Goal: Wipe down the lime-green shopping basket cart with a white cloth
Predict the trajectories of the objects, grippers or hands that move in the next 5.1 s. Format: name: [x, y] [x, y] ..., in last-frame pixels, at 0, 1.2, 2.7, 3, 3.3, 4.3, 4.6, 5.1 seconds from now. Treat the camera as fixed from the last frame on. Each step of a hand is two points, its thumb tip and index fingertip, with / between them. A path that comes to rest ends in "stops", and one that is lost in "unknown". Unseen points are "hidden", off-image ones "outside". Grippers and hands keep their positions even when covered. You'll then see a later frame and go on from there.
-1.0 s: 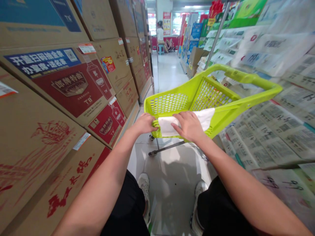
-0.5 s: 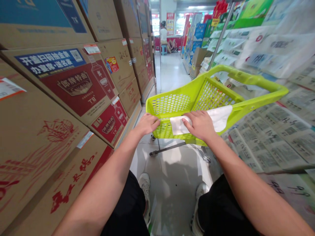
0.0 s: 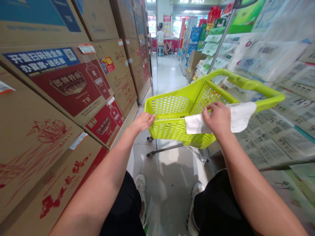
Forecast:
lime-green shopping basket cart: [197, 105] [195, 104] [180, 105] [179, 104] [179, 104] [176, 104] stops
white cloth: [220, 119] [208, 121] [193, 124] [181, 130] [167, 131] [177, 133] [179, 128] [183, 129]
left hand: [156, 115]/[151, 124] [153, 118]/[153, 123] [188, 132]/[185, 133] [170, 121]/[168, 123] [153, 117]/[153, 114] [164, 126]/[168, 127] [158, 118]/[162, 118] [163, 120]/[163, 110]
right hand: [205, 110]/[204, 111] [195, 112]/[197, 112] [189, 115]/[185, 118] [185, 125]/[184, 123] [171, 135]/[169, 123] [187, 122]/[196, 111] [193, 119]/[199, 111] [165, 130]/[172, 130]

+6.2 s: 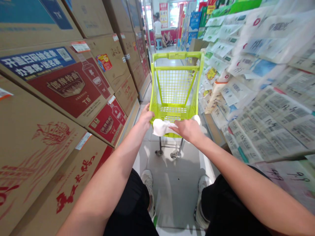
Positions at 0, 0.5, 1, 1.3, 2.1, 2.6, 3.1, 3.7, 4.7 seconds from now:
lime-green shopping basket cart: [175, 97] [177, 96] [180, 97] [177, 97] [183, 98] [183, 98] [181, 98] [178, 100] [182, 99]
white cloth: [175, 126] [176, 127] [180, 132] [173, 128] [181, 132] [174, 131] [172, 131] [164, 133] [171, 134]
left hand: [158, 111]/[153, 103] [160, 114]/[156, 105] [165, 119]/[161, 108] [154, 115]/[153, 105] [162, 118]/[163, 106] [160, 118]/[161, 105] [157, 115]/[159, 104] [149, 113]/[153, 104] [157, 116]/[158, 106]
right hand: [171, 127]/[179, 127] [167, 128]/[175, 128] [165, 130]/[170, 131] [171, 130]/[177, 129] [168, 132]/[173, 131] [169, 133]/[173, 132] [170, 133]/[175, 132] [174, 135]/[173, 136] [168, 134]/[169, 134]

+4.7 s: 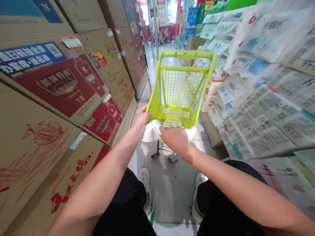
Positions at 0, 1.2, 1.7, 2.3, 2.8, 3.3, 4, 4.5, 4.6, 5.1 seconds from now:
white cloth: [166, 132] [161, 132] [159, 132] [156, 131] [166, 132] [172, 135] [168, 134] [175, 137] [170, 133] [171, 136]
left hand: [153, 115]/[154, 104] [150, 114]/[151, 103] [145, 113]/[147, 102] [144, 114]/[146, 103] [153, 117]/[156, 104] [156, 119]/[157, 106] [154, 119]/[155, 104] [159, 123]/[161, 107] [157, 122]/[159, 106] [156, 120]/[157, 106]
right hand: [164, 132]/[165, 133] [160, 133]/[164, 134] [161, 135]/[165, 133] [157, 133]/[162, 132] [157, 130]/[161, 130] [160, 131]/[161, 130] [157, 135]/[161, 132] stops

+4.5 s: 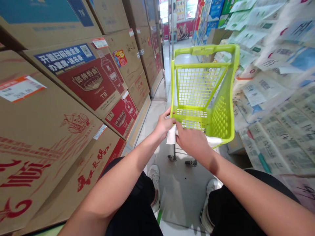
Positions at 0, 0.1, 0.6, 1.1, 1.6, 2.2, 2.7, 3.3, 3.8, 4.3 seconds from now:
lime-green shopping basket cart: [202, 96] [201, 95] [200, 97] [196, 96] [189, 96] [191, 96] [187, 96] [172, 94] [164, 99] [156, 104]
white cloth: [192, 138] [186, 134] [187, 137] [185, 135] [174, 133] [174, 132] [191, 133] [206, 121] [195, 120] [192, 124]
left hand: [176, 122]/[177, 106] [173, 121]/[176, 104] [171, 119]/[173, 105] [169, 116]/[169, 104] [160, 114]/[162, 102] [160, 115]/[163, 103] [174, 115]/[170, 108] [188, 112]/[189, 125] [190, 112]/[185, 113] [173, 114]/[172, 114]
right hand: [176, 135]/[179, 128] [176, 133]/[181, 131] [174, 133]/[177, 133] [174, 133]/[174, 132] [175, 136]/[179, 135] [174, 134]/[177, 134] [185, 133]/[189, 131] [201, 122]/[205, 121] [197, 125]/[197, 115] [197, 123]/[193, 119]

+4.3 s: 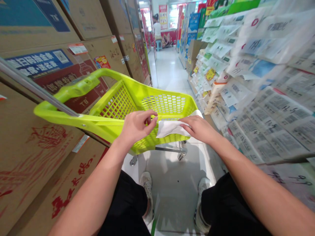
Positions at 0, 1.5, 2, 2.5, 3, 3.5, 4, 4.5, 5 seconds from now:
lime-green shopping basket cart: [140, 110] [148, 112] [155, 109] [154, 108] [157, 107] [153, 108] [158, 106] [154, 108] [156, 109]
white cloth: [177, 127] [185, 121] [187, 121] [194, 119] [187, 122] [190, 122] [182, 123] [192, 120] [198, 123]
left hand: [157, 119]/[157, 119] [151, 115]/[147, 119] [155, 112]/[153, 120] [148, 107]/[147, 117] [154, 105]/[150, 117] [146, 105]/[142, 116] [154, 106]/[150, 116] [151, 108]/[145, 116] [151, 109]/[147, 119]
right hand: [181, 126]/[178, 123] [175, 115]/[184, 116] [170, 112]/[175, 117] [186, 111]/[192, 115] [170, 111]/[174, 116] [176, 114]/[184, 117] [164, 112]/[166, 115] [182, 112]/[185, 114] [187, 111]/[192, 116]

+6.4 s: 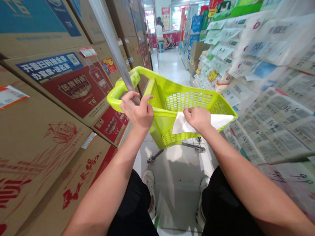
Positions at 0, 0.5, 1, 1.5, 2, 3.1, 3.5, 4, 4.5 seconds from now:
lime-green shopping basket cart: [171, 108] [174, 104] [178, 105] [178, 105] [175, 106] [179, 106] [176, 108] [181, 106] [177, 105]
white cloth: [201, 122] [191, 119] [210, 119] [190, 119] [202, 122] [190, 122] [192, 124] [198, 124] [193, 121]
left hand: [146, 104]/[148, 96] [148, 99]/[146, 87] [157, 98]/[156, 99] [158, 101]/[154, 97] [155, 101]/[152, 96] [158, 102]/[154, 103] [154, 107]/[147, 105] [162, 103]/[155, 104] [152, 99]/[148, 99]
right hand: [184, 108]/[188, 116] [176, 108]/[182, 114] [197, 107]/[200, 110] [177, 109]/[182, 114] [187, 112]/[189, 117] [172, 114]/[177, 115] [181, 111]/[184, 118] [185, 112]/[190, 118] [184, 111]/[190, 116]

